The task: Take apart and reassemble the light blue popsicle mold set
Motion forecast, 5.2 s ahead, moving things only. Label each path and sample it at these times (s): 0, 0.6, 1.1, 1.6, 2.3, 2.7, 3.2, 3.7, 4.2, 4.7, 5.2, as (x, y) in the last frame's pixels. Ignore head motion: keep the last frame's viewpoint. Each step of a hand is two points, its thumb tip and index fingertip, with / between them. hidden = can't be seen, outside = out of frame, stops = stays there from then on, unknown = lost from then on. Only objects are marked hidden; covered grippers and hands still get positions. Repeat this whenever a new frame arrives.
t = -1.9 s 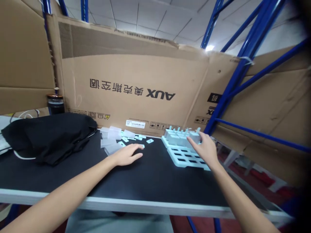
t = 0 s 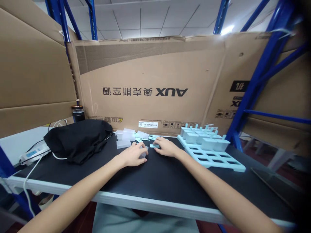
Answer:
translucent popsicle cup: (142, 153) (148, 153) (147, 145) (146, 147) (145, 146) (146, 149) (146, 148) (149, 148) (149, 147) (235, 142) (228, 150)
light blue mold lid: (155, 146) (156, 144) (150, 144) (148, 147) (147, 144) (147, 142) (147, 140) (149, 140) (150, 139) (237, 136) (229, 144)
light blue popsicle stick: hidden hidden hidden (154, 137) (151, 137) (159, 126) (154, 130) (151, 136) (153, 134) (244, 131) (234, 140)
left hand: (147, 159)/(149, 154) (154, 157)/(151, 153) (156, 155)/(150, 137) (155, 151)/(152, 146) (151, 146)/(152, 146) (150, 144)/(150, 140) (148, 145)/(147, 138) (150, 150)/(146, 139) (150, 150)/(146, 141) (149, 153)/(148, 152) (149, 154)/(148, 154)
right hand: (156, 147)/(154, 144) (159, 146)/(157, 144) (153, 146)/(154, 147) (158, 140)/(157, 142) (153, 144)/(151, 140) (156, 129)/(156, 131) (150, 134)/(150, 137) (148, 143)/(149, 141) (146, 145)/(148, 137) (225, 140)/(234, 131) (222, 148)/(232, 141)

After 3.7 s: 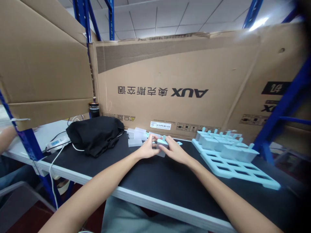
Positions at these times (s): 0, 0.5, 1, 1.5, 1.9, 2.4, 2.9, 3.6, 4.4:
translucent popsicle cup: (161, 150) (162, 150) (264, 154) (252, 161) (253, 162) (253, 162) (254, 162) (257, 162) (257, 162)
light blue mold lid: (162, 142) (164, 141) (267, 147) (254, 154) (255, 156) (254, 155) (256, 156) (260, 156) (260, 156)
light blue popsicle stick: (164, 138) (166, 136) (276, 142) (261, 152) stops
left hand: (161, 152)/(158, 141) (161, 152)/(157, 143) (160, 155)/(159, 154) (160, 156)/(159, 156) (160, 156)/(159, 157) (160, 156)/(159, 157) (159, 157)/(159, 157) (153, 147)/(152, 146) (156, 151)/(158, 151)
right hand: (160, 145)/(160, 143) (158, 147)/(160, 139) (249, 150)/(262, 141) (244, 159)/(257, 152) (243, 162)/(261, 154) (243, 160)/(260, 154) (228, 154)/(231, 145) (194, 146)/(194, 142) (166, 136)/(164, 133)

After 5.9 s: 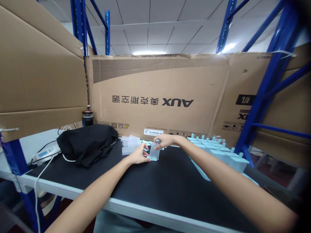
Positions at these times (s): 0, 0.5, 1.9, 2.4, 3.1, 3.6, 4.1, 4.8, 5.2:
translucent popsicle cup: (155, 151) (153, 153) (154, 149) (138, 137) (137, 139) (146, 149) (148, 152) (164, 150) hidden
light blue mold lid: (153, 159) (152, 159) (151, 155) (147, 145) (141, 133) (145, 142) (148, 145) (165, 143) hidden
light blue popsicle stick: hidden hidden hidden (147, 144) (151, 143) (154, 129) (150, 137) (167, 139) hidden
left hand: (151, 162)/(147, 150) (151, 162)/(149, 151) (151, 156)/(150, 150) (143, 140)/(138, 136) (139, 138)/(133, 139) (147, 150)/(144, 142) (150, 153)/(148, 146) (153, 157)/(150, 151) (152, 158)/(151, 156)

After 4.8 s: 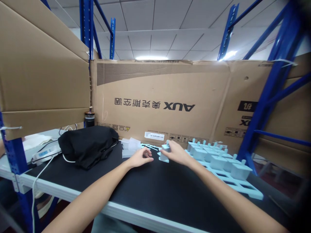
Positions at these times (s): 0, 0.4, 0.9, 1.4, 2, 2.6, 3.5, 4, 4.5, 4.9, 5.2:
translucent popsicle cup: (164, 154) hidden hidden hidden (215, 164) hidden hidden hidden (218, 164) stops
light blue mold lid: (166, 147) hidden hidden hidden hidden hidden hidden hidden (219, 158) stops
left hand: (153, 160)/(150, 155) (152, 161)/(151, 159) (151, 162)/(150, 161) (151, 162)/(151, 161) (147, 159)/(147, 156) (141, 152)/(138, 150) (148, 161)/(147, 159) (148, 160)/(148, 158) (149, 160)/(147, 160) (146, 160)/(150, 159) (145, 159)/(148, 159)
right hand: (161, 149)/(165, 147) (200, 151)/(204, 149) (201, 155)/(206, 149) unknown

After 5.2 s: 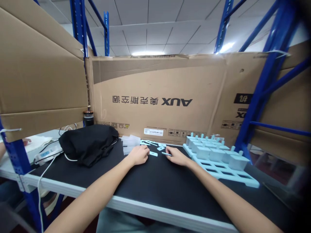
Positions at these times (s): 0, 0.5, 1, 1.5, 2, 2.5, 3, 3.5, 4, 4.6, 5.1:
translucent popsicle cup: (132, 142) (135, 143) (148, 144) (147, 145) (150, 149) (149, 151) (145, 148) (148, 151) stops
light blue mold lid: (166, 154) (165, 151) (163, 144) (158, 144) (155, 145) (156, 150) (146, 141) (150, 148) (150, 147) stops
light blue popsicle stick: hidden hidden hidden hidden hidden hidden (154, 144) (155, 140) (157, 135) (147, 139) (151, 142)
left hand: (147, 155)/(149, 155) (136, 146)/(131, 143) (149, 145)/(145, 144) (151, 147)/(146, 137) (153, 152)/(146, 147) (154, 157)/(157, 144) (149, 145)/(145, 141) (151, 150)/(156, 147) (151, 150)/(153, 145) (150, 149)/(144, 143) (149, 155)/(147, 144)
right hand: (168, 156)/(169, 155) (165, 153)/(166, 152) (162, 146)/(165, 147) (159, 148)/(161, 149) (157, 153)/(156, 148) (156, 156)/(153, 152) (155, 147)/(153, 144) (153, 147)/(152, 145) (156, 138)/(154, 135) (149, 146)/(147, 137) (146, 150)/(148, 140)

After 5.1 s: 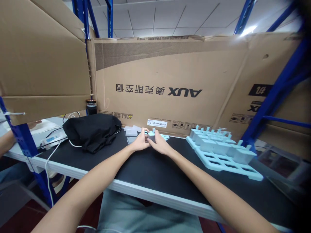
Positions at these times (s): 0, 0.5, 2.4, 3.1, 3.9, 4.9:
translucent popsicle cup: (151, 140) (215, 131) hidden (251, 163) stops
light blue mold lid: (152, 134) (218, 127) hidden (256, 158) stops
light blue popsicle stick: (154, 131) (226, 122) hidden (259, 153) stops
translucent popsicle cup: (131, 140) (131, 140) (131, 140) (138, 138) (141, 134) (142, 136)
light blue mold lid: (163, 139) (163, 139) (163, 139) (163, 139) (158, 134) (147, 137)
left hand: (151, 144)/(149, 134) (156, 149)/(157, 144) (151, 145)/(152, 142) (141, 142)/(141, 137) (140, 124)/(142, 129) (143, 127)/(145, 132)
right hand: (148, 139)/(151, 129) (205, 134)/(214, 125) unknown

